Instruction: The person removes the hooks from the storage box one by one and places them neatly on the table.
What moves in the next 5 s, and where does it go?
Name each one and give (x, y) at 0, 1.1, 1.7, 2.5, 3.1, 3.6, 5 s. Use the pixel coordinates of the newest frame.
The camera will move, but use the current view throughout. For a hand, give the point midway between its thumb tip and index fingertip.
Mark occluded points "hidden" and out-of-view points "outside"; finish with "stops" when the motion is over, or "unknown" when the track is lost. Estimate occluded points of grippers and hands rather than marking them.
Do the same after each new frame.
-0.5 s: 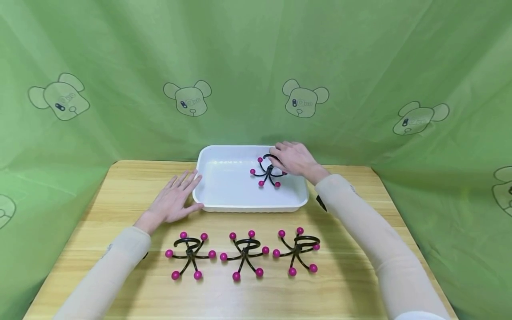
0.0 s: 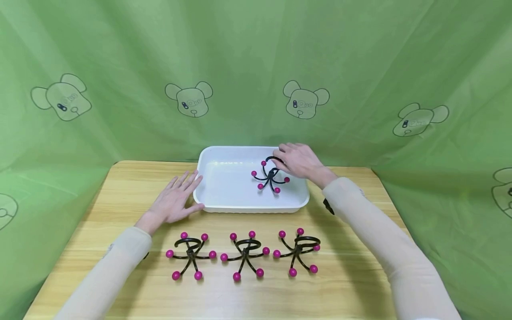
black six-arm hook with pink ball tips: (270, 176) (296, 179) (308, 188) (329, 207) (338, 225) (339, 237) (345, 247)
right hand: (286, 160) (317, 160) (333, 170) (357, 190) (365, 209) (366, 221) (374, 233)

